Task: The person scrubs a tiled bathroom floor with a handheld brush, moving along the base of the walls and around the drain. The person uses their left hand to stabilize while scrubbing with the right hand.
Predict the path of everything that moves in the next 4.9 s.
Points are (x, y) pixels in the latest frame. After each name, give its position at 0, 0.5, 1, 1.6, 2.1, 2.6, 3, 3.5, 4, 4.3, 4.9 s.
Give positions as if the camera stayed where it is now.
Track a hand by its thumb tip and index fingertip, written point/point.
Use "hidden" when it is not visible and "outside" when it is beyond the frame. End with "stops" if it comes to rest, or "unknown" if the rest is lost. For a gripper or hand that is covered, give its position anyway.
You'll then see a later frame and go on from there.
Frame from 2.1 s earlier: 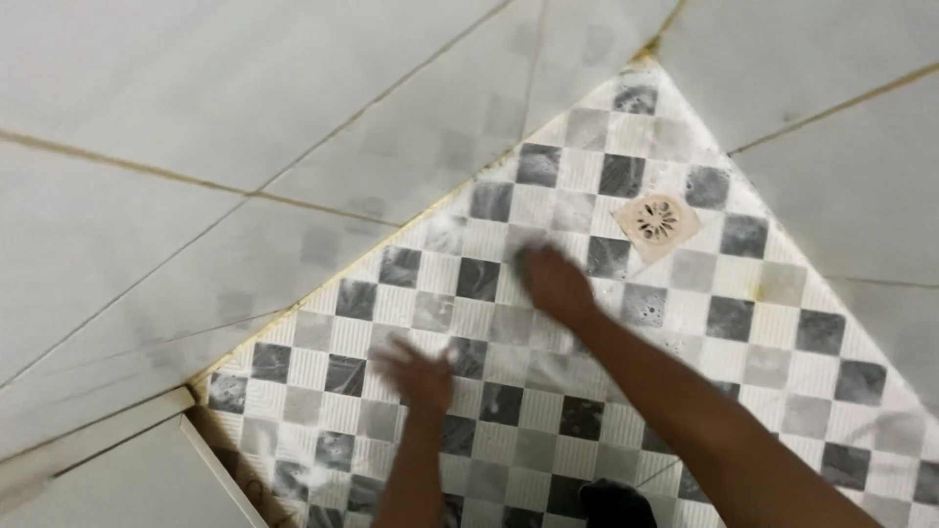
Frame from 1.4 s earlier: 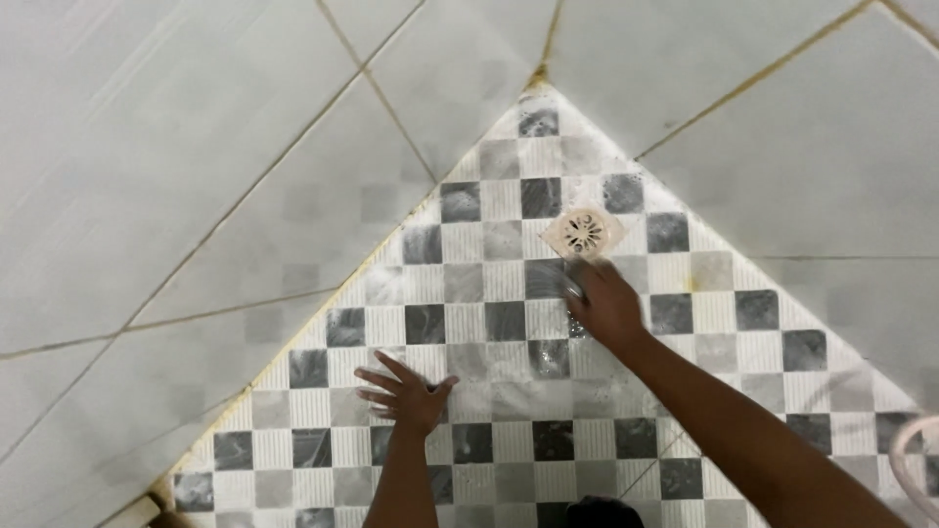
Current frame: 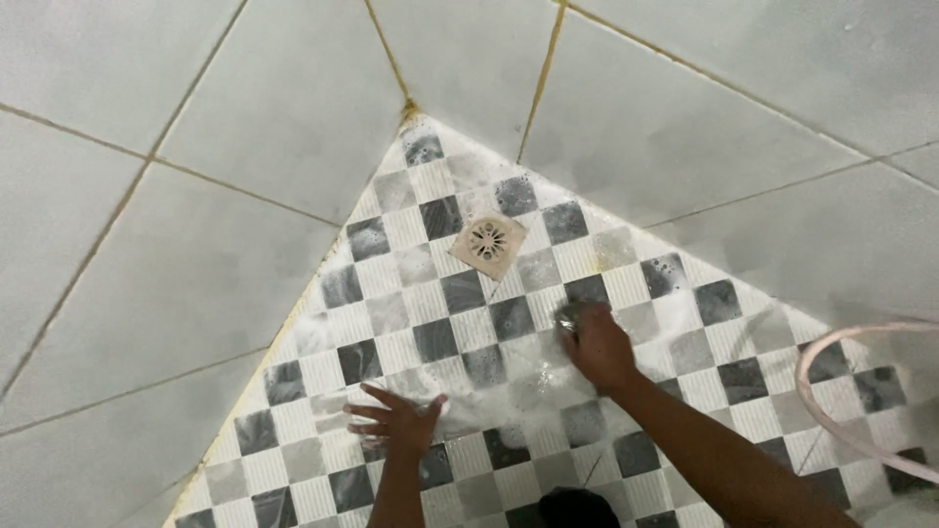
dark green scrub brush: (569, 320) (584, 335) (686, 284) (570, 254) (533, 232) (513, 207) (516, 260) (561, 351) (618, 378) (716, 417) (783, 513)
left hand: (447, 390)/(360, 388) (452, 394)/(363, 380) (457, 391)/(365, 379) (453, 394)/(362, 387) (452, 393)/(359, 390) (456, 394)/(365, 386) (445, 395)/(355, 385) (443, 392)/(352, 381) (433, 386)/(346, 371) (425, 379)/(344, 357) (505, 417)/(455, 375)
right hand: (572, 319)/(583, 299) (585, 341)/(599, 318) (646, 280)/(657, 268) (555, 270)/(578, 242) (515, 239)/(522, 231) (499, 225)/(514, 194) (511, 284)/(509, 248) (571, 362)/(573, 325) (621, 385)/(641, 354) (696, 419)/(734, 401) (763, 500)/(792, 495)

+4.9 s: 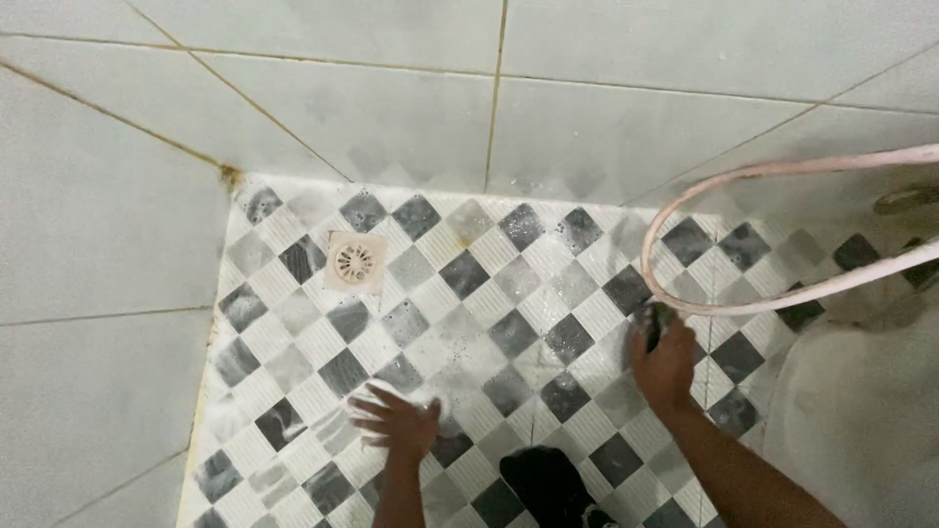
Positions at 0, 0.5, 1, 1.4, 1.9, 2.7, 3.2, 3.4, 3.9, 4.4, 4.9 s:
dark green scrub brush: (653, 323) (712, 351) (765, 367) (659, 365) (691, 385) (705, 340) (670, 288) (764, 297) (776, 292) (690, 295) (662, 286)
left hand: (428, 398)/(353, 395) (476, 395)/(407, 358) (470, 389)/(404, 348) (458, 391)/(388, 354) (457, 392)/(387, 353) (462, 381)/(390, 345) (470, 387)/(402, 346) (467, 387)/(400, 345) (476, 389)/(407, 347) (467, 393)/(398, 353) (464, 397)/(400, 355)
right hand: (633, 323)/(653, 303) (689, 337)/(709, 326) (732, 347)/(766, 351) (647, 369)/(665, 337) (662, 383)/(680, 368) (703, 342)/(736, 322) (683, 297)/(695, 284) (729, 299)/(754, 305) (742, 292)/(771, 293) (670, 305)/(695, 290) (635, 301)/(650, 273)

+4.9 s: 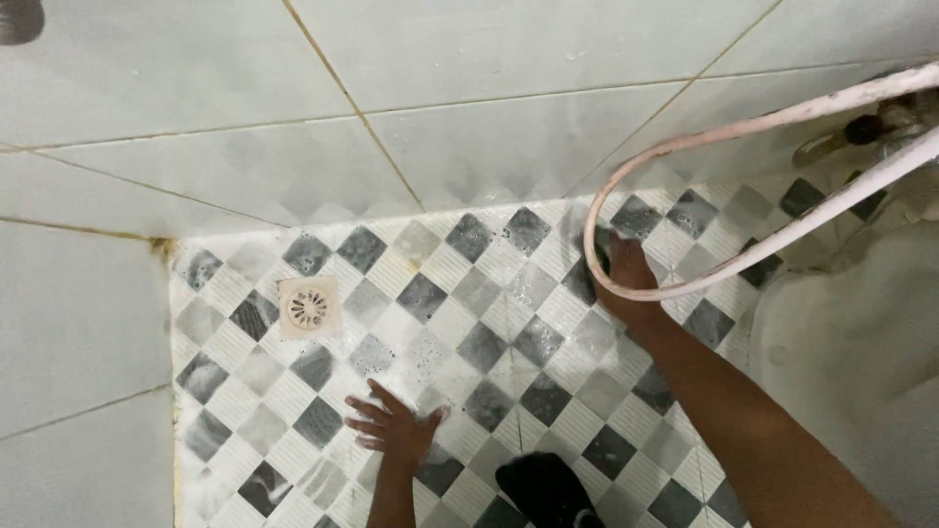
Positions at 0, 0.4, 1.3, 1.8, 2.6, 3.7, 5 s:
dark green scrub brush: (602, 252) (518, 297) (506, 328) (551, 329) (674, 319) (585, 326) (481, 377)
left hand: (446, 410)/(371, 387) (448, 406)/(369, 386) (440, 410)/(360, 389) (441, 409)/(364, 385) (432, 406)/(351, 388) (429, 416)/(351, 395) (430, 427)/(360, 395)
right hand: (580, 274)/(587, 242) (510, 316)/(507, 280) (515, 334)/(508, 296) (575, 338)/(561, 314) (663, 339)/(686, 311) (592, 341)/(600, 313) (490, 391)/(473, 357)

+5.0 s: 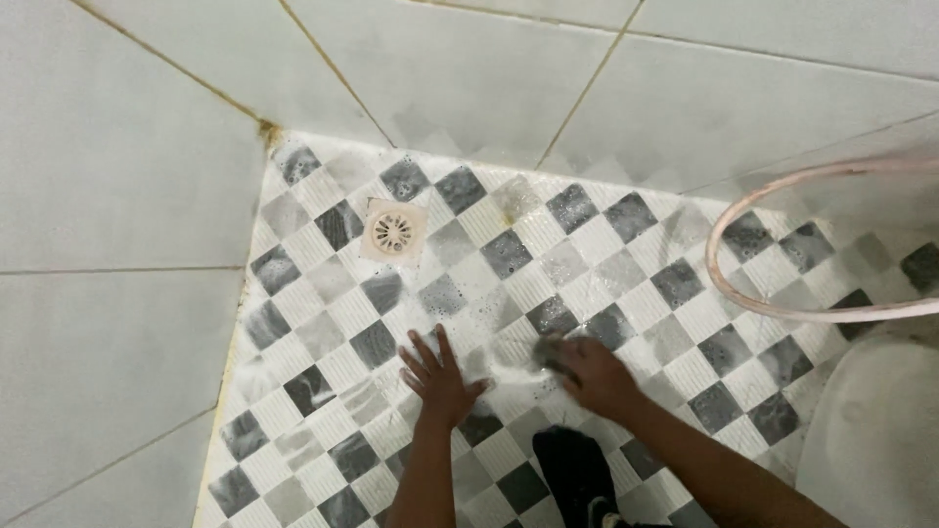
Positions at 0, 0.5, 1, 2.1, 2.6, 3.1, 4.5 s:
dark green scrub brush: (552, 355) (490, 290) (453, 247) (338, 292) (357, 317) (344, 390) (205, 340)
left hand: (489, 381)/(435, 325) (488, 385)/(433, 327) (467, 407)/(409, 368) (386, 488)/(307, 495) (367, 502)/(293, 505) (367, 510)/(296, 511) (325, 475)/(227, 489)
right hand: (556, 371)/(551, 334) (506, 304)/(501, 260) (471, 267)/(465, 230) (340, 307)/(333, 289) (369, 345)/(353, 310) (337, 404)/(348, 403) (229, 355)/(205, 318)

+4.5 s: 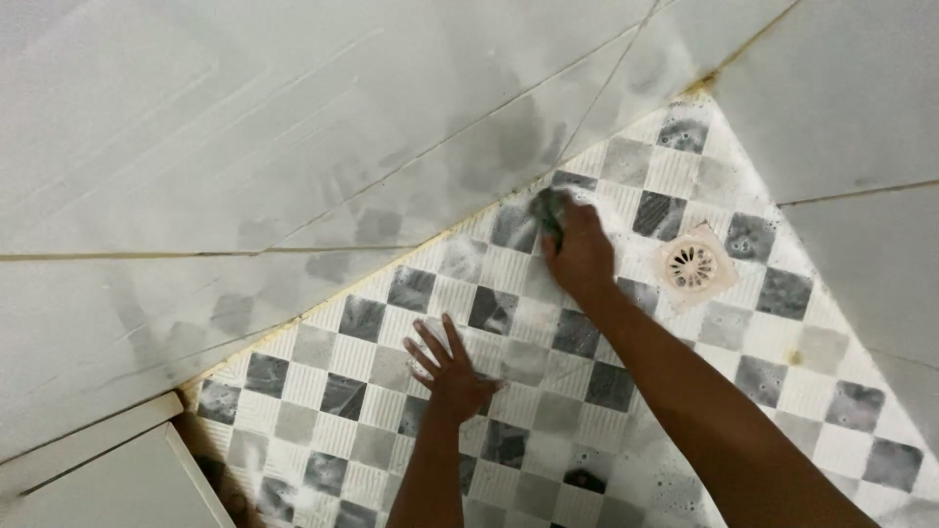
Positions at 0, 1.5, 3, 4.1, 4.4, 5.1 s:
dark green scrub brush: (550, 213) (695, 154) (708, 99) (588, 190) (493, 286) (554, 239)
left hand: (502, 387)/(441, 316) (513, 381)/(441, 316) (517, 374)/(443, 310) (511, 372)/(438, 310) (515, 376)/(438, 313) (494, 373)/(431, 307)
right hand: (551, 241)/(569, 200) (677, 175)/(722, 142) (672, 129)/(705, 114) (572, 215)/(597, 179) (503, 302)/(502, 258) (536, 277)/(546, 238)

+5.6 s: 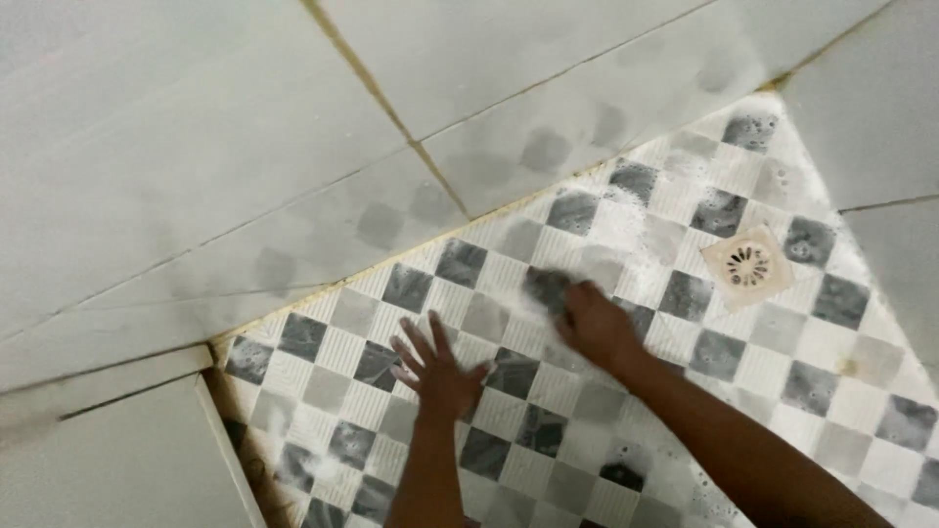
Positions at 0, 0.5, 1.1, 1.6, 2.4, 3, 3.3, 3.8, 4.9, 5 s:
dark green scrub brush: (549, 292) (499, 316) (506, 326) (504, 372) (599, 274) (647, 255) (615, 348) (638, 305) (610, 243) (652, 224)
left hand: (494, 368)/(438, 308) (474, 373)/(417, 317) (469, 375)/(412, 314) (453, 353)/(415, 316) (452, 351)/(411, 314) (446, 350)/(406, 314) (446, 354)/(407, 316) (449, 352)/(408, 317) (454, 354)/(411, 326) (456, 356)/(412, 326)
right hand: (547, 316)/(552, 278) (512, 331)/(508, 286) (506, 342)/(501, 302) (520, 373)/(511, 331) (592, 313)/(602, 270) (642, 285)/(665, 245) (616, 367)/(627, 323) (642, 318)/(659, 277) (610, 260)/(625, 218) (635, 244)/(653, 207)

